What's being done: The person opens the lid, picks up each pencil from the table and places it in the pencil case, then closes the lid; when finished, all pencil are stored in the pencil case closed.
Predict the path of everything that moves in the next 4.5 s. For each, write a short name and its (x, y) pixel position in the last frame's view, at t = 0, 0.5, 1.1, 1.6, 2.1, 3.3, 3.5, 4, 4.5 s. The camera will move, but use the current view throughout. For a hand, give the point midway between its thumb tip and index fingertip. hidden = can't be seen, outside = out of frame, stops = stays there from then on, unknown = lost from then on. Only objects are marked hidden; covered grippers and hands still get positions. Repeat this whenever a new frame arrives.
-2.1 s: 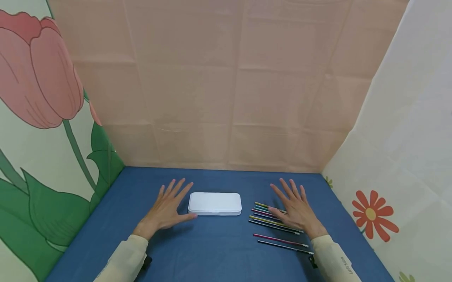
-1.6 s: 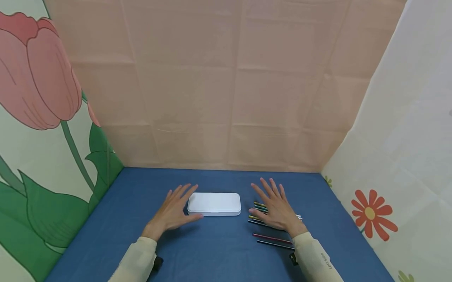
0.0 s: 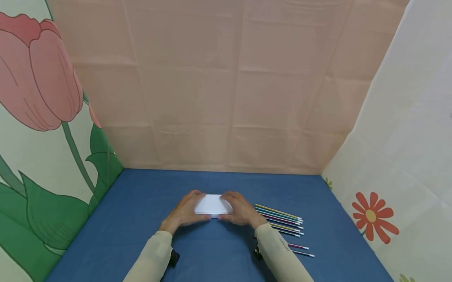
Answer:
left hand: (205, 205) (205, 205) (206, 206) (203, 205) (198, 205) (193, 199) (193, 198) (193, 200) (193, 204)
right hand: (217, 208) (217, 208) (217, 207) (218, 205) (222, 203) (232, 186) (233, 183) (232, 184) (229, 193)

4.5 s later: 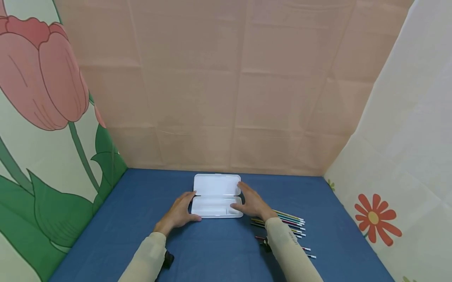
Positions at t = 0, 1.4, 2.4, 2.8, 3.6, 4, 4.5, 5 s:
right hand: (231, 194) (230, 201) (249, 202) (264, 207) (282, 213) stops

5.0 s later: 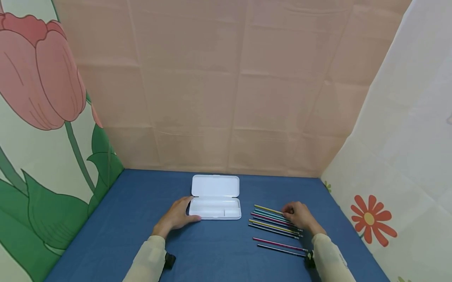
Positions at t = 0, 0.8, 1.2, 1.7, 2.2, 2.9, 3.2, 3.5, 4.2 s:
yellow pencil: (278, 211) (272, 206) (257, 202) (238, 201) (227, 203) (219, 203) (217, 205) (215, 206) hidden
right hand: (279, 214) (274, 208) (260, 204) (242, 203) (231, 204) (223, 204) (220, 205) stops

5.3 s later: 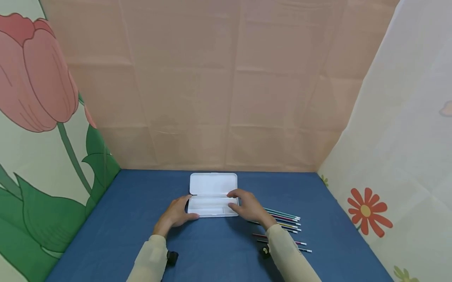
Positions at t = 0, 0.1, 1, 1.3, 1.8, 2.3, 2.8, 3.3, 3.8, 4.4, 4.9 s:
teal green pencil: (276, 212) (276, 212) (276, 212) (276, 212) (276, 212) (276, 211) (276, 212) (276, 212) (278, 209) (267, 203) (253, 201)
right hand: (225, 200) (227, 201) (261, 202) (268, 204) (274, 209) (276, 211) (277, 213) (277, 214) (277, 211) (267, 205) (253, 203)

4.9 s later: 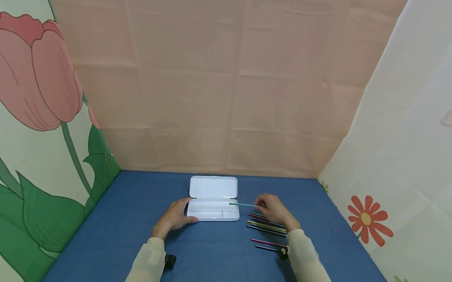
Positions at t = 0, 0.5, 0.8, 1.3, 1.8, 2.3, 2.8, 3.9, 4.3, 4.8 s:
teal green pencil: (252, 205) (240, 205) (232, 204) (223, 202) (216, 203) (214, 204) (212, 206) stops
right hand: (253, 207) (241, 206) (232, 205) (224, 203) (217, 204) (214, 205) (212, 206) (212, 205) (215, 204) (228, 204)

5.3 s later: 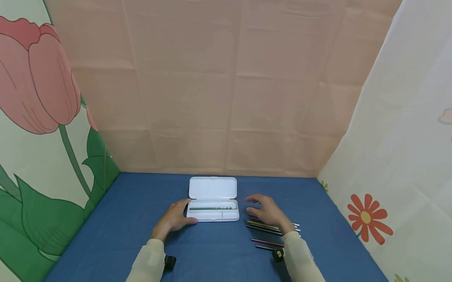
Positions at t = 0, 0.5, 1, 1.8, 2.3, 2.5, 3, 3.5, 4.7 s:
light blue pencil: (275, 219) (275, 219) (275, 219) (274, 218) (274, 218) (274, 217) (274, 214) (271, 210) (240, 206)
right hand: (243, 205) (255, 207) (263, 211) (269, 216) (270, 217) (270, 218) (270, 216) (266, 211) (237, 206)

